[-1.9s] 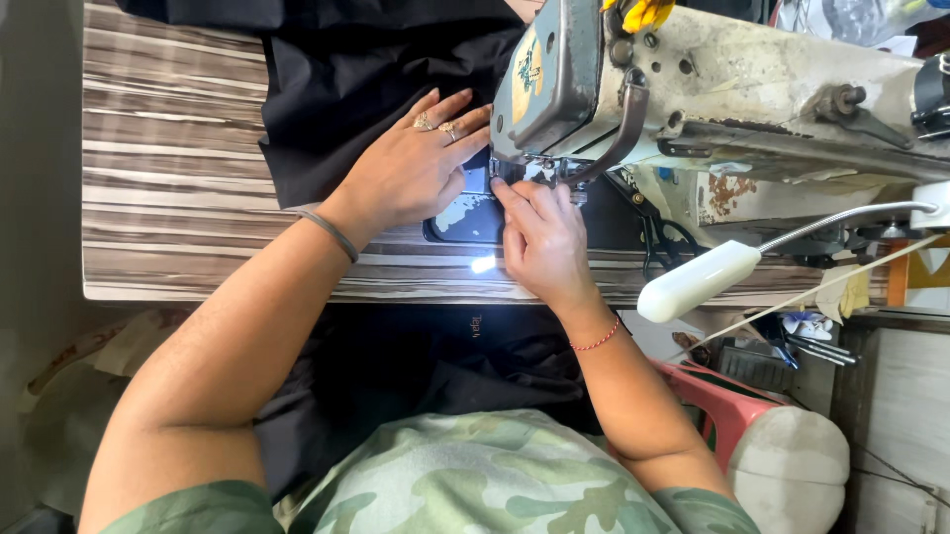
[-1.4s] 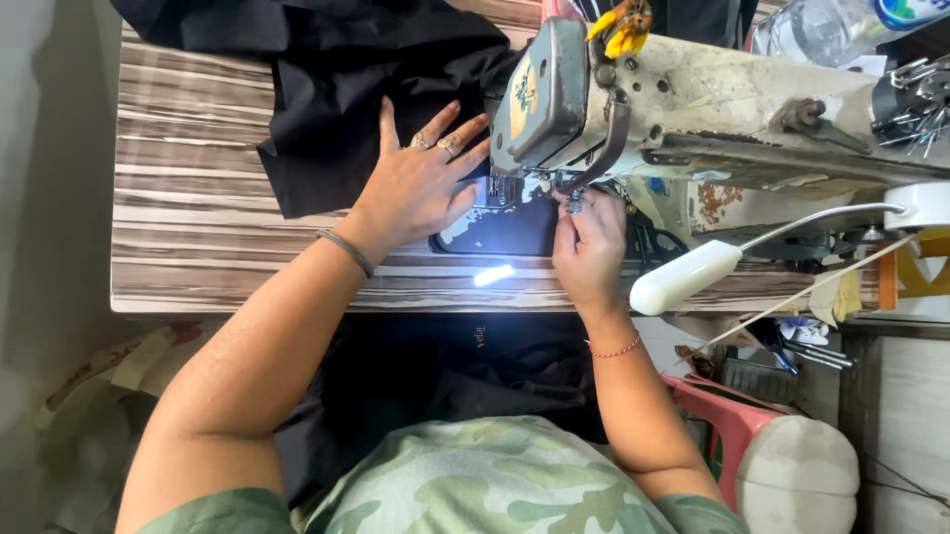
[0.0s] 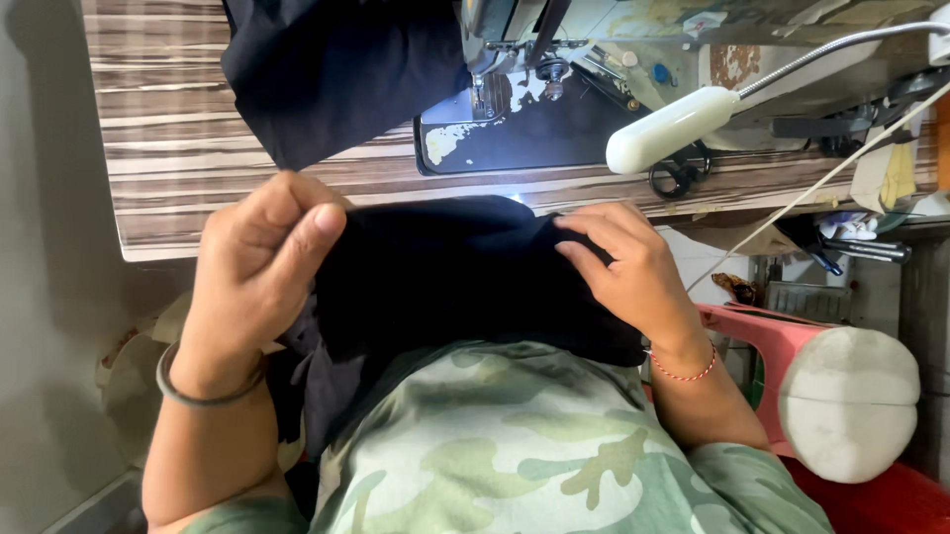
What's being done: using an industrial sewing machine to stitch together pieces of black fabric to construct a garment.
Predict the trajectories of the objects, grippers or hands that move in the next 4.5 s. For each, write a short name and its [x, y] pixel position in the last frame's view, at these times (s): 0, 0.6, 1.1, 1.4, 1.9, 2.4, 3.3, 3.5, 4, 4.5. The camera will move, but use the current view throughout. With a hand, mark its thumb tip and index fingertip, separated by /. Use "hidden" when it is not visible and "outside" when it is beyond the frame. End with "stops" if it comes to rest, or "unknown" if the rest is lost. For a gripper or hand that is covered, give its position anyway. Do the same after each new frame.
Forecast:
black fabric piece with narrow edge binding: [430, 282] [404, 234] [426, 234] [405, 247] [409, 296] [436, 259] [450, 248] [443, 254] stops
left hand: [332, 208]/[323, 239] [271, 111]/[255, 106] [447, 197]/[446, 196] [415, 161]/[420, 144] [457, 208]/[465, 197] [472, 147]/[474, 135] [479, 120]/[474, 131] [489, 145]/[475, 134] [460, 116]/[458, 125] [466, 114]/[462, 124]
right hand: [565, 238]/[562, 222] [560, 190]/[562, 192] [577, 184]/[580, 173] [577, 174]/[586, 153] [565, 327]/[544, 294] [520, 213]/[513, 213] [531, 219]/[534, 216] [530, 221]/[532, 210] [599, 118]/[606, 94] [601, 104]/[597, 87]

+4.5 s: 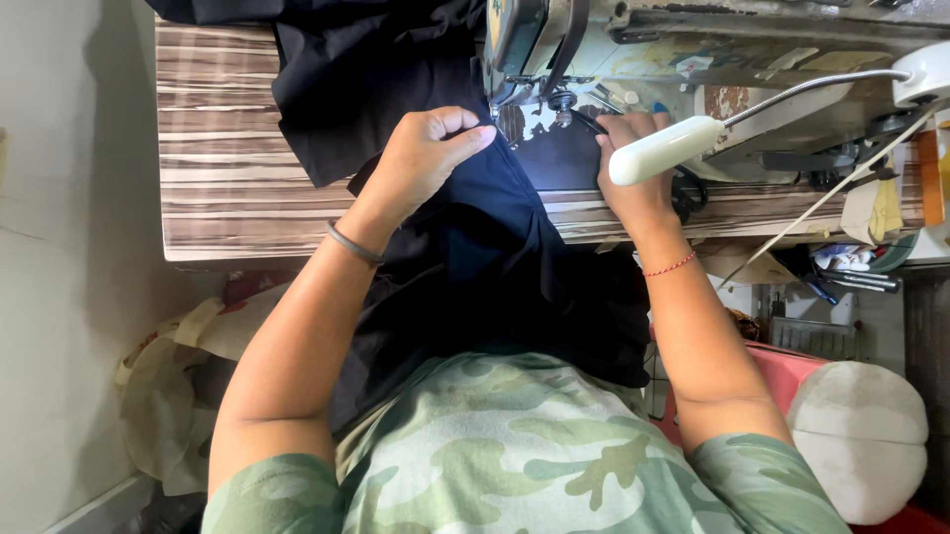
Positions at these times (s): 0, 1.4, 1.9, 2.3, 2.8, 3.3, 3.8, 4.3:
black fabric piece with narrow edge binding: [453, 260] [448, 285] [448, 289] [444, 297] [441, 298] [446, 298] [433, 277] [429, 268]
black-handled scissors: [650, 166] [619, 269] [612, 270] [623, 260] [620, 252] [628, 241] [650, 190] [633, 187]
left hand: [485, 136]/[481, 145] [472, 217]/[469, 237] [493, 227]/[488, 217] [510, 240]/[507, 227] [517, 239]/[512, 236] [518, 233]/[512, 232] [487, 188]/[483, 171] [466, 156]/[458, 145]
right hand: [605, 134]/[601, 120] [579, 236]/[564, 236] [533, 255]/[537, 238] [559, 240]/[555, 236] [543, 229]/[545, 217] [545, 222]/[551, 224] [589, 141]/[592, 142] [504, 229]/[508, 227]

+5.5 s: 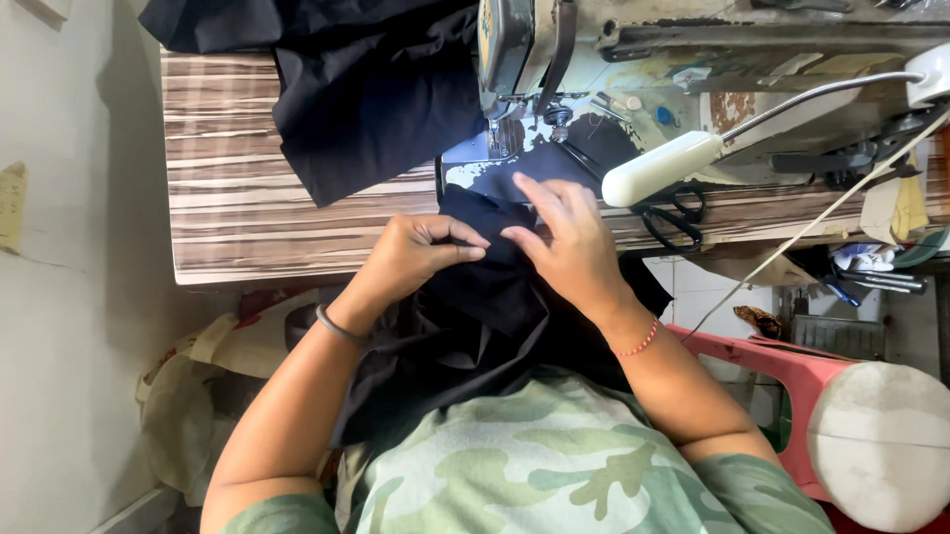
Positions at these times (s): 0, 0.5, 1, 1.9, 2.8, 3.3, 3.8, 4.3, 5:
black fabric piece with narrow edge binding: [460, 311] [438, 336] [409, 340] [449, 299] [462, 303] [464, 303] [463, 304] [458, 296] [461, 294]
left hand: [485, 251]/[485, 234] [449, 278]/[450, 258] [456, 267]/[461, 253] [491, 176]/[510, 174] [496, 175]/[504, 140] [496, 183]/[497, 140] [498, 192]/[491, 133] [485, 182]/[476, 133] [491, 178]/[486, 129]
right hand: [510, 223]/[513, 190] [613, 245]/[610, 239] [440, 390]/[411, 373] [531, 243]/[515, 221] [540, 223]/[538, 230] [534, 219]/[537, 220] [514, 204]/[516, 213] [565, 334]/[575, 333] [534, 239]/[536, 238]

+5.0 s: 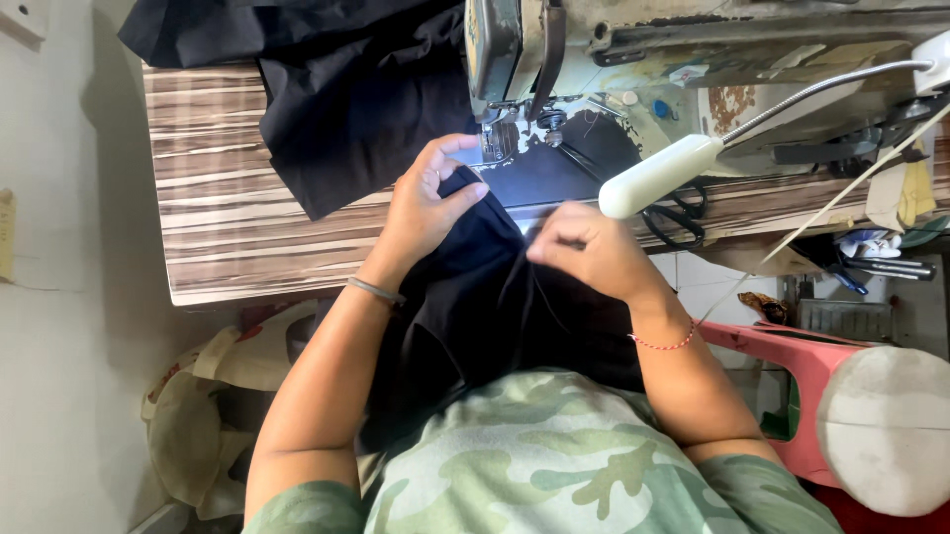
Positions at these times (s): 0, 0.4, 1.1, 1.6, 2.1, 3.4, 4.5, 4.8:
black fabric piece with narrow edge binding: [460, 304] [452, 306] [441, 299] [441, 302] [440, 301] [433, 279] [443, 277] [446, 277]
left hand: [486, 185]/[478, 136] [493, 180]/[493, 132] [487, 162]/[474, 137] [497, 219]/[489, 175] [490, 217]/[492, 173] [494, 203]/[494, 159] stops
right hand: [532, 245]/[534, 244] [505, 227]/[508, 216] [500, 224]/[495, 198] [498, 227]/[496, 194] [510, 191]/[500, 172] [520, 162]/[499, 138] stops

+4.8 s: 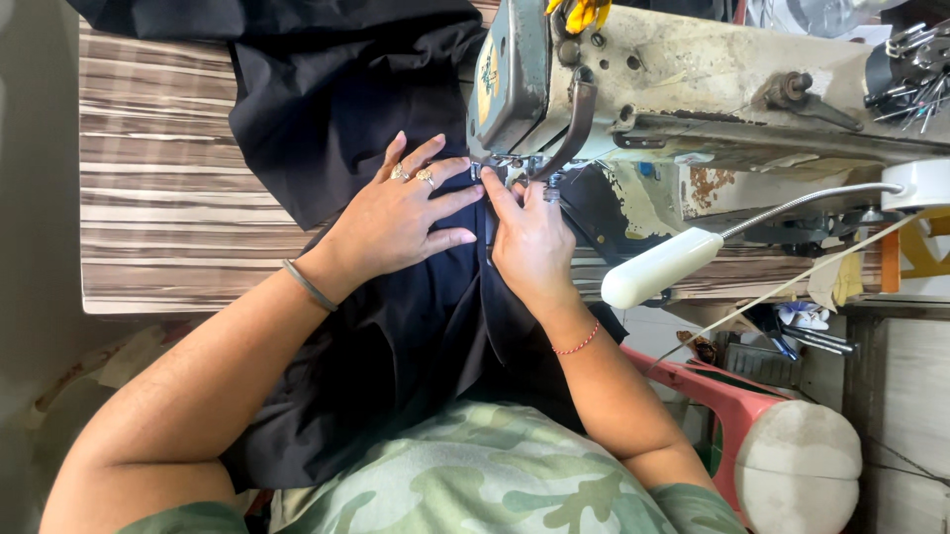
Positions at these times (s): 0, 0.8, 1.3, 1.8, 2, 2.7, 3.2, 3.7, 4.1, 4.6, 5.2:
black fabric piece with narrow edge binding: [413, 311] [396, 308] [393, 313] [401, 323] stops
left hand: [474, 238]/[476, 196] [464, 218]/[472, 199] [464, 218]/[473, 197] [447, 248]/[474, 229] [447, 253]/[475, 233] [447, 251]/[479, 235] [445, 251]/[475, 235] [439, 252]/[466, 233] [470, 276]/[477, 237] stops
right hand: [508, 205]/[487, 173] [511, 206]/[485, 183] [474, 253]/[489, 233] [507, 247]/[503, 232] [507, 247]/[502, 233] [496, 269]/[483, 256] [502, 261]/[504, 261] [492, 266]/[476, 243] [499, 247]/[493, 243] [487, 217]/[491, 225] [504, 229]/[499, 212]

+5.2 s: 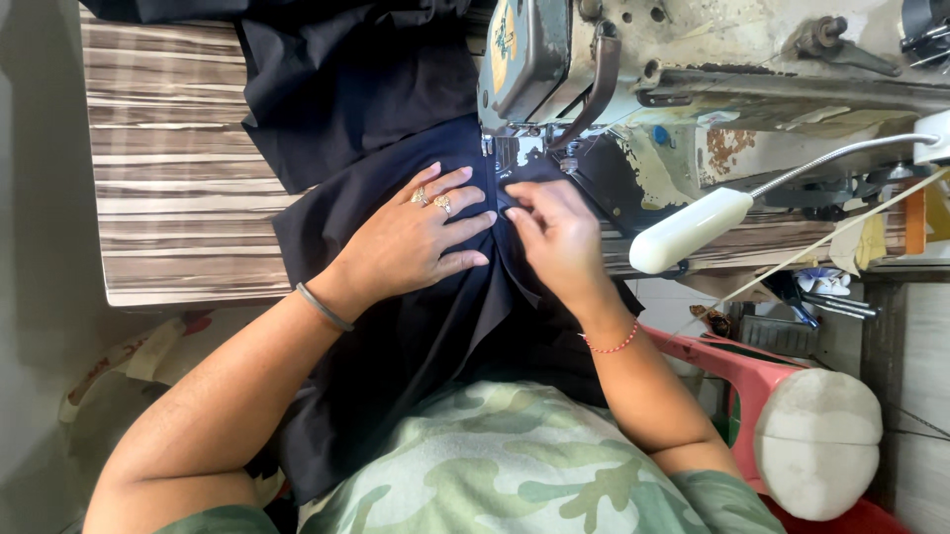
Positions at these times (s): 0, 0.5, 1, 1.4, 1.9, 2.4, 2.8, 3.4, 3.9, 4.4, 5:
black fabric piece with narrow edge binding: [416, 304] [416, 299] [415, 293] [406, 281] [397, 268] [401, 257] [400, 249] [394, 248] [403, 285] [402, 326] [437, 320]
black-handled scissors: [631, 231] [631, 231] [631, 231] [631, 231] [631, 231] [631, 231] [631, 231] [631, 231] [631, 231] [631, 231] [624, 252]
left hand: [485, 262]/[487, 220] [486, 262]/[486, 219] [487, 263]/[486, 217] [484, 238]/[485, 194] [477, 213]/[482, 176] [470, 200]/[478, 173] [462, 187]/[476, 165] [466, 185]/[478, 161] [459, 245]/[476, 213] [448, 282]/[454, 263] [489, 254]/[505, 216]
right hand: [518, 206]/[513, 188] [517, 206]/[495, 202] [517, 203]/[495, 198] [520, 191]/[495, 179] [524, 184]/[498, 165] [524, 189]/[498, 168] [530, 191]/[501, 156] [754, 226]/[748, 218] unknown

